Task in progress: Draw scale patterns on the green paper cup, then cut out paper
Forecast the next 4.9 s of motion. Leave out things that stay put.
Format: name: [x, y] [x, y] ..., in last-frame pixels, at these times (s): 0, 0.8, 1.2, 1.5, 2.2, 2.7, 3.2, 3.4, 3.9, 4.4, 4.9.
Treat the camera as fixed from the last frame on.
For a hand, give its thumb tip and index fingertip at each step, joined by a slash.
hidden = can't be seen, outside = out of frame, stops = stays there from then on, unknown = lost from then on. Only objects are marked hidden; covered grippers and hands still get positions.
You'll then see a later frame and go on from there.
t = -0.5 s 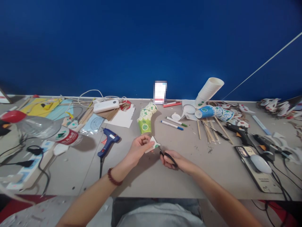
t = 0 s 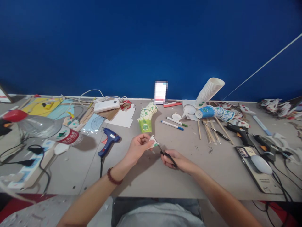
black-handled scissors: [164, 153] [164, 153] [164, 152] [164, 152] [164, 151] [179, 133] [175, 138] [176, 138] [178, 135] stops
small white and green paper piece: [153, 143] [153, 141] [153, 141] [153, 142] [153, 142] [152, 142] [160, 146] [161, 146] [163, 144] [167, 145] [165, 146]
left hand: [154, 141]/[150, 142] [154, 140]/[150, 142] [154, 140]/[150, 142] [155, 140]/[150, 142] [155, 140]/[151, 142] [154, 139]/[149, 140] [163, 150]/[158, 147] [162, 149]/[158, 143] [156, 144]/[155, 142] [159, 151]/[164, 148] [159, 149]/[161, 145]
right hand: [163, 156]/[166, 163] [161, 156]/[166, 162] [161, 156]/[166, 161] [162, 156]/[166, 161] [162, 155]/[165, 161] [178, 136]/[170, 141] [164, 148]/[168, 146] [166, 147]/[169, 145] [171, 141]/[172, 143] [169, 144]/[170, 141] [171, 140]/[169, 142]

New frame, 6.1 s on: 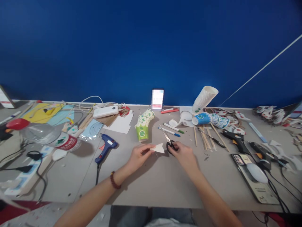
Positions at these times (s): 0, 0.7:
small white and green paper piece: [159, 148] [158, 142]
left hand: [153, 150]/[155, 146] [149, 149]/[157, 141]
right hand: [170, 147]/[172, 148] [174, 142]/[176, 139]

